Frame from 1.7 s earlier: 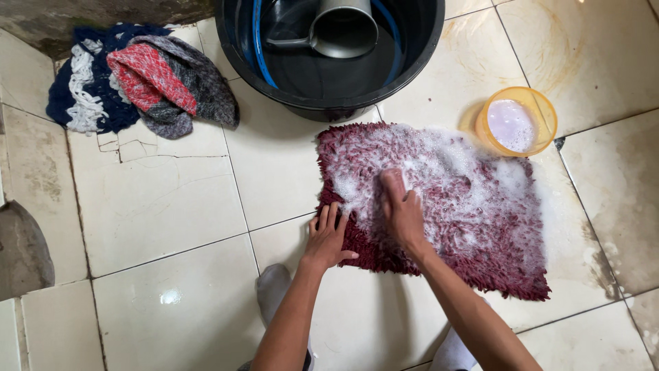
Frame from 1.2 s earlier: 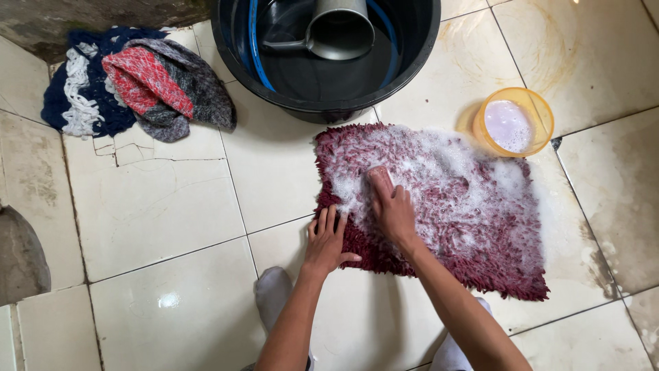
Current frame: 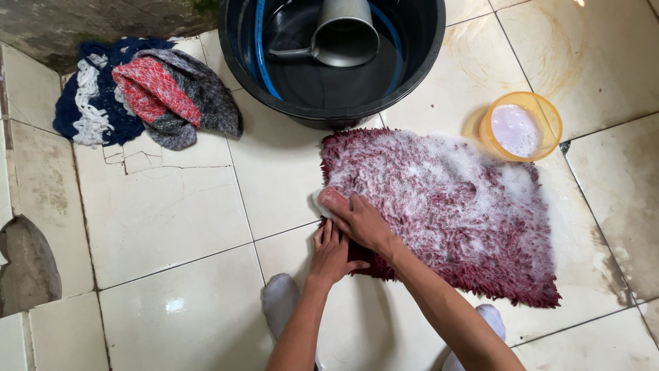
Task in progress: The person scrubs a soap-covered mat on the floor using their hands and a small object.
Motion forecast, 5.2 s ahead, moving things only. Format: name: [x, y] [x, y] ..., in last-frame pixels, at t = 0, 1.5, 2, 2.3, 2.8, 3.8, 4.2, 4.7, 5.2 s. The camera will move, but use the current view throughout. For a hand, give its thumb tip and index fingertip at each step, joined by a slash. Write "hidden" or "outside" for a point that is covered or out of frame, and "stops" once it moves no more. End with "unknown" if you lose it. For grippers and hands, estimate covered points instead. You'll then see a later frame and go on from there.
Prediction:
pink scrub brush: [334, 202] [336, 173] [364, 154] [328, 188] [362, 170] [385, 215] [380, 209] [405, 199] [367, 226]
left hand: [368, 267]/[347, 223] [371, 269]/[350, 220] [373, 269]/[352, 222] [370, 269]/[351, 221] [370, 269]/[351, 223] [363, 263]/[350, 221] [356, 264]/[349, 221] [357, 267]/[347, 221] [353, 270]/[342, 219]
right hand: [334, 220]/[325, 201] [332, 188]/[324, 169] [357, 164]/[353, 148] [333, 205]/[320, 193] [357, 185]/[348, 169] [389, 232]/[378, 212] [377, 230]/[373, 206] [398, 219]/[402, 194] [367, 245]/[364, 224]

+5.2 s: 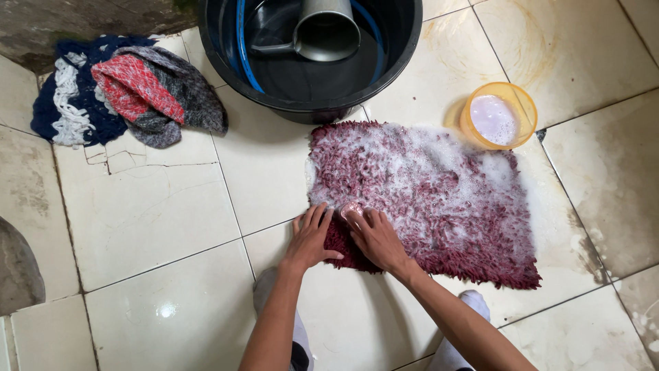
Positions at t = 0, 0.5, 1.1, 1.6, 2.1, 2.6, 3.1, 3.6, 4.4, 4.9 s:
pink scrub brush: [353, 215] [341, 229] [348, 233] [343, 232] [360, 212] [360, 211] [358, 212] [359, 212] [327, 240] [326, 243]
left hand: [341, 259]/[329, 210] [332, 258]/[329, 208] [334, 261]/[329, 208] [335, 258]/[329, 208] [337, 256]/[323, 218] [339, 261]/[322, 210] [326, 262]/[323, 211] [326, 262]/[321, 206] [321, 261]/[320, 208] [323, 257]/[320, 206]
right hand: [354, 234]/[350, 213] [341, 245]/[337, 223] [348, 247]/[343, 227] [344, 248]/[340, 227] [355, 230]/[352, 212] [354, 228]/[353, 209] [353, 229]/[352, 207] [354, 227]/[353, 207] [327, 255]/[323, 232] [329, 261]/[321, 236]

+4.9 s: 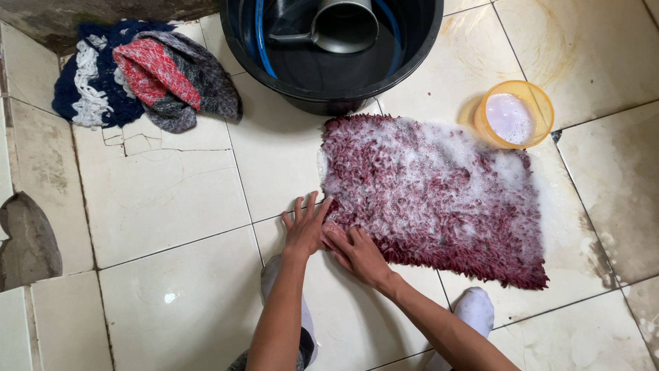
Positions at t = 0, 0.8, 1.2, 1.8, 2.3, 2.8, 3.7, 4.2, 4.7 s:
pink scrub brush: [335, 234] [340, 232] [382, 195] [352, 216] [341, 227] [347, 211] [339, 213] [337, 219] [340, 227]
right hand: [336, 251]/[330, 227] [344, 249]/[335, 229] [378, 211]/[379, 189] [355, 233]/[349, 213] [342, 244]/[335, 221] [348, 229]/[345, 208] [341, 230]/[333, 207] [341, 235]/[332, 214] [341, 244]/[333, 222]

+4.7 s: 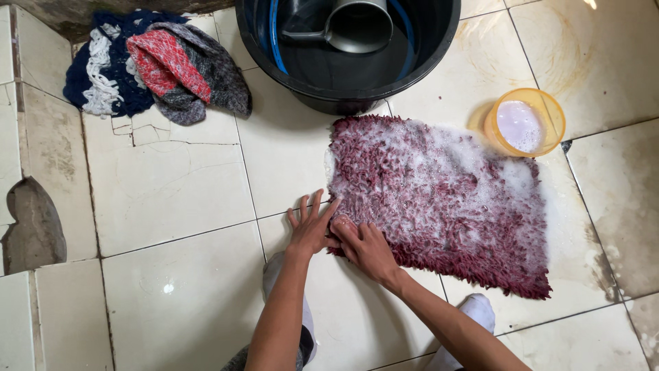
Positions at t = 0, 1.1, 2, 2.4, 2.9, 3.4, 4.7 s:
pink scrub brush: [344, 228] [342, 236] [364, 213] [382, 198] [362, 212] [339, 237] [375, 209]
right hand: [344, 245]/[337, 223] [344, 255]/[335, 233] [355, 228]/[356, 207] [374, 214]/[372, 195] [361, 229]/[356, 209] [343, 257]/[333, 236] [372, 228]/[369, 204]

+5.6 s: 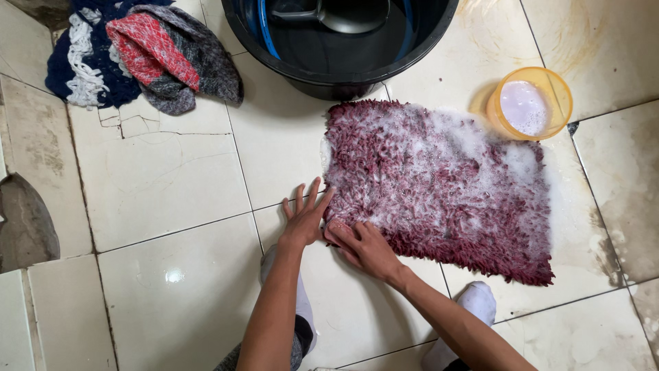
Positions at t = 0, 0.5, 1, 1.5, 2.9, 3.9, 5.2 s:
pink scrub brush: [339, 231] [338, 232] [342, 223] [346, 220] [349, 225] [363, 195] [338, 211]
right hand: [343, 250]/[334, 226] [343, 248]/[334, 223] [341, 241]/[336, 219] [344, 240]/[342, 217] [352, 243]/[344, 222] [358, 213]/[358, 193] [341, 226]/[335, 205]

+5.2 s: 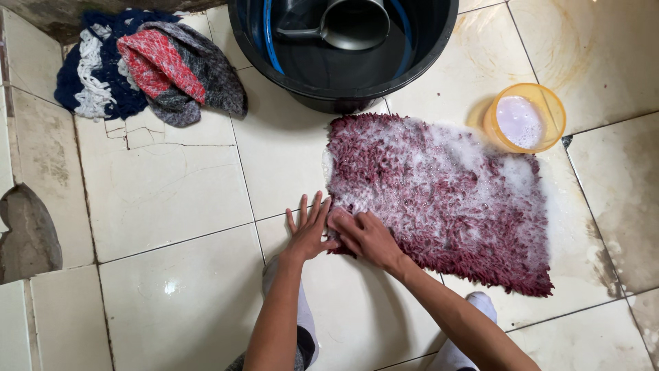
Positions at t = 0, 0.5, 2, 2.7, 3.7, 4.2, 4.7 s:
pink scrub brush: [341, 220] [345, 204] [351, 201] [344, 225] [370, 203] [388, 189] [364, 214]
left hand: [337, 247]/[327, 199] [339, 247]/[326, 202] [337, 246]/[333, 205] [335, 248]/[336, 203] [339, 250]/[338, 204] [340, 249]/[339, 204] [355, 243]/[334, 199]
right hand: [344, 235]/[338, 214] [348, 218]/[344, 197] [345, 218]/[349, 191] [344, 240]/[339, 218] [362, 218]/[365, 195] [382, 204]/[383, 183] [364, 231]/[360, 206]

